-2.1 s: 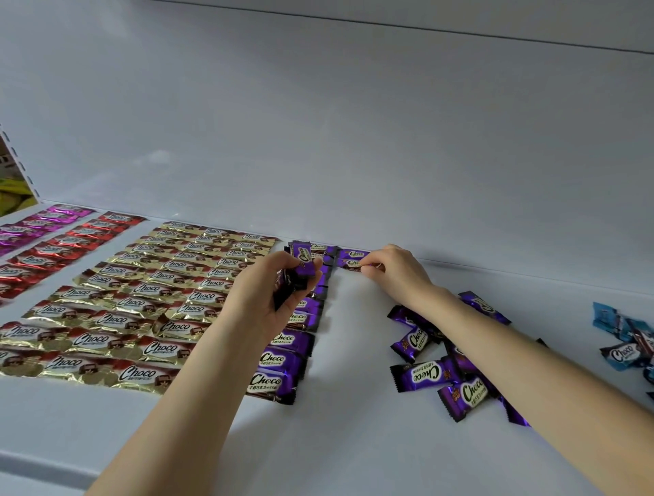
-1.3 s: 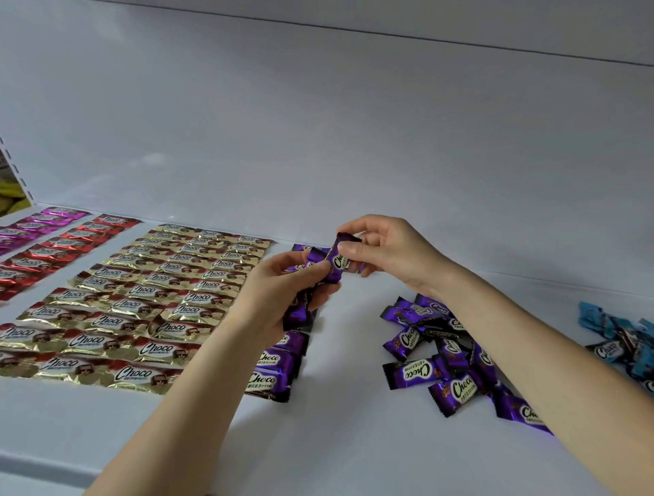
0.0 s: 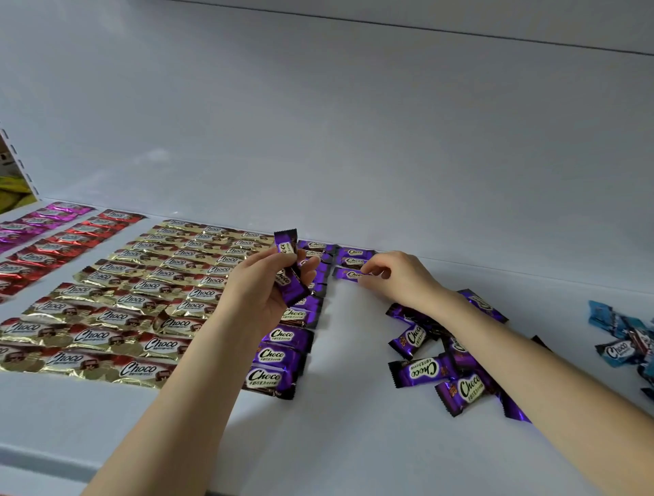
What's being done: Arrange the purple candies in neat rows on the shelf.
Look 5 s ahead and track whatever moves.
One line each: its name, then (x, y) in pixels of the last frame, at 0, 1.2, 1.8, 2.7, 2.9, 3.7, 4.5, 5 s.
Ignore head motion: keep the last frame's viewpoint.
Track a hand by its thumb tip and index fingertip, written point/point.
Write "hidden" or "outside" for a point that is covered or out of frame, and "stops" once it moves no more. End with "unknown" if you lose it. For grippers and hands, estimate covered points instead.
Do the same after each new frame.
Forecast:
purple Choco candy: (286, 245) (330, 257) (348, 253) (349, 285) stops
purple Choco candy: hidden (300, 285) (297, 284) (294, 259) (292, 259) (292, 260) (324, 256) (381, 294)
left hand: (298, 258)/(302, 250) (323, 258)/(322, 250) (312, 254)/(316, 251) (295, 244)/(287, 228) (292, 245)/(285, 229) (291, 244)/(283, 228) (307, 245)/(303, 250) (344, 266)/(346, 260)
right hand: (359, 276)/(360, 273) (341, 245)/(334, 228) (355, 269)/(353, 248) (361, 288)/(360, 280) (359, 285)/(356, 282) (357, 285)/(359, 283) (339, 265)/(339, 242) (385, 289)/(381, 279)

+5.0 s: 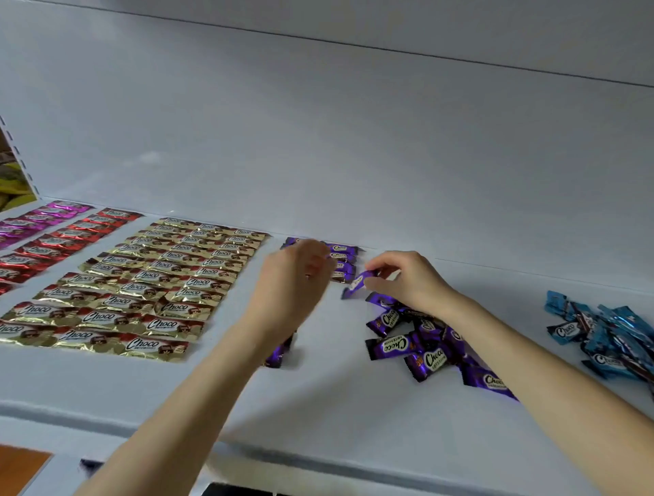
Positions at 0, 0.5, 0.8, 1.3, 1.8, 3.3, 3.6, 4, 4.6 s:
purple Choco candy: (361, 283) (334, 292) (331, 288) stops
bunch of purple candies: hidden hidden hidden hidden hidden (429, 314) (372, 306) (254, 306) (227, 322)
purple Choco candy: hidden hidden hidden hidden hidden (520, 403) (465, 337) (366, 319) (332, 310)
left hand: (326, 255)/(328, 251) (353, 390)/(338, 393) (352, 387)/(336, 390) (352, 387)/(333, 388) (354, 394)/(340, 398) (442, 324)/(439, 298) (396, 292)/(387, 276) (264, 276)/(260, 274) (233, 292)/(231, 280)
right hand: (364, 278)/(361, 270) (342, 296)/(343, 283) (345, 286)/(342, 289) (342, 283)/(343, 287) (372, 275)/(371, 283) (512, 403)/(517, 399) (480, 342)/(464, 324) (375, 326)/(364, 304) (345, 307)/(341, 306)

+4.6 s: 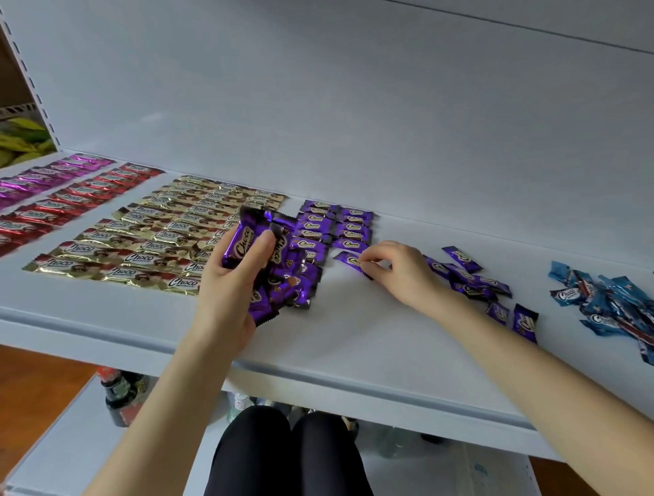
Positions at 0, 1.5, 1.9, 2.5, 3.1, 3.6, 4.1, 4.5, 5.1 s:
bunch of purple candies: (267, 260) (264, 272) (297, 285) (317, 290) (281, 283) (279, 283) (274, 284) stops
purple Choco candy: hidden hidden hidden (357, 240) (385, 291) (371, 289) (347, 267) stops
left hand: (273, 233)/(271, 223) (275, 248)/(274, 232) (320, 267)/(319, 250) (334, 271)/(337, 250) (293, 259)/(291, 245) stops
right hand: (365, 261)/(360, 261) (358, 261)/(353, 255) (355, 232)/(347, 229) (371, 232)/(372, 228) (396, 268)/(371, 262) (365, 292)/(368, 279) (357, 274)/(355, 269) (359, 277)/(357, 275) (359, 276)/(354, 277)

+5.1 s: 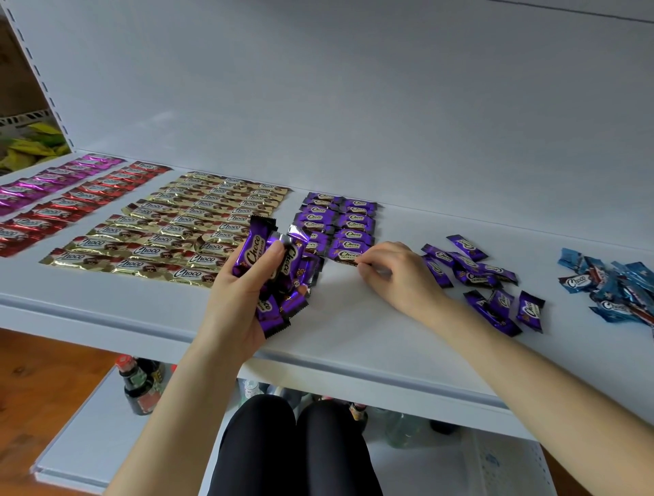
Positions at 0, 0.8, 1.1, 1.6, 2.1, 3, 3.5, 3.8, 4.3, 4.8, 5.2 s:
bunch of purple candies: (273, 273) (298, 283) (291, 284) (274, 281) (269, 281) (268, 282) (276, 283) (288, 281) (260, 284) (262, 287) (259, 290)
purple Choco candy: hidden (335, 266) (341, 264) (372, 294) (357, 276) (343, 269) stops
purple Choco candy: hidden hidden hidden hidden hidden hidden hidden (341, 274) (367, 304) (345, 306) (350, 294)
left hand: (285, 248)/(289, 236) (319, 261)/(326, 247) (314, 263)/(316, 250) (288, 258)/(284, 246) (281, 256)/(279, 244) (282, 257)/(281, 247) (284, 252)/(290, 245) (299, 252)/(307, 240) (271, 254)/(272, 248) (272, 255)/(274, 251) (243, 236)/(262, 240)
right hand: (361, 265)/(356, 267) (337, 255)/(345, 258) (345, 252)/(347, 235) (359, 291)/(366, 271) (372, 286)/(369, 281) (360, 275)/(359, 276) (359, 258)/(354, 261) (328, 261)/(327, 263) (371, 303)/(383, 305) (354, 309)/(352, 297) (365, 299)/(362, 295)

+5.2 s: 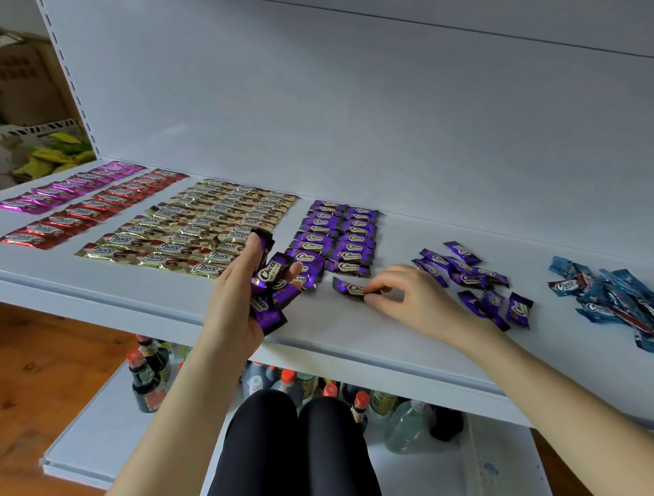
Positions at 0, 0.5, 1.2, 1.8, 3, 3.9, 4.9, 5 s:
bunch of purple candies: (271, 281) (265, 281) (268, 281) (308, 291) (248, 289) (249, 293) (354, 264) (356, 249)
purple Choco candy: (352, 289) (342, 278) (341, 277) hidden (344, 278) stops
purple Choco candy: hidden hidden hidden (319, 261) (344, 295) (335, 291) (340, 295) (340, 295)
purple Choco candy: hidden hidden hidden hidden hidden hidden (406, 240) (416, 229)
left hand: (258, 232)/(275, 237) (240, 236)/(274, 242) (257, 250)/(275, 249) (307, 253)/(331, 257) (255, 276)/(249, 262) (257, 281)/(253, 267) (361, 229)/(378, 240) (359, 223)/(373, 228)
right hand: (365, 295)/(363, 292) (354, 283)/(352, 282) (351, 284)/(349, 279) (323, 257)/(324, 252) (356, 300)/(362, 299) (352, 293)/(352, 295) (419, 237)/(423, 236) (430, 229)/(433, 228)

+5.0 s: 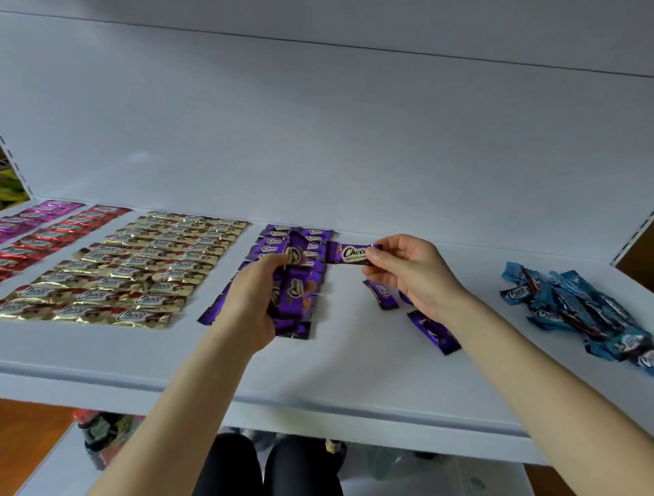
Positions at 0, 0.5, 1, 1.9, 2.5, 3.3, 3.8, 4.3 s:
bunch of purple candies: (291, 281) (299, 227) (288, 234) (306, 252) (292, 248) stops
purple Choco candy: (354, 254) (352, 234) (346, 235) stops
purple Choco candy: hidden (304, 199) (294, 208) (319, 229) (369, 253) (348, 250) (344, 243) (344, 242)
left hand: (292, 254)/(306, 257) (300, 205)/(307, 206) (286, 212)/(297, 214) (309, 228)/(316, 225) (296, 220)/(303, 220) (290, 234)/(296, 222) (290, 233)/(292, 220) (291, 234)/(290, 219)
right hand: (369, 252)/(371, 250) (364, 233)/(369, 232) (359, 238)/(354, 239) (332, 223)/(326, 215) (376, 236)/(357, 237) (358, 251)/(350, 248) (358, 245)/(352, 247) (356, 243)/(350, 245)

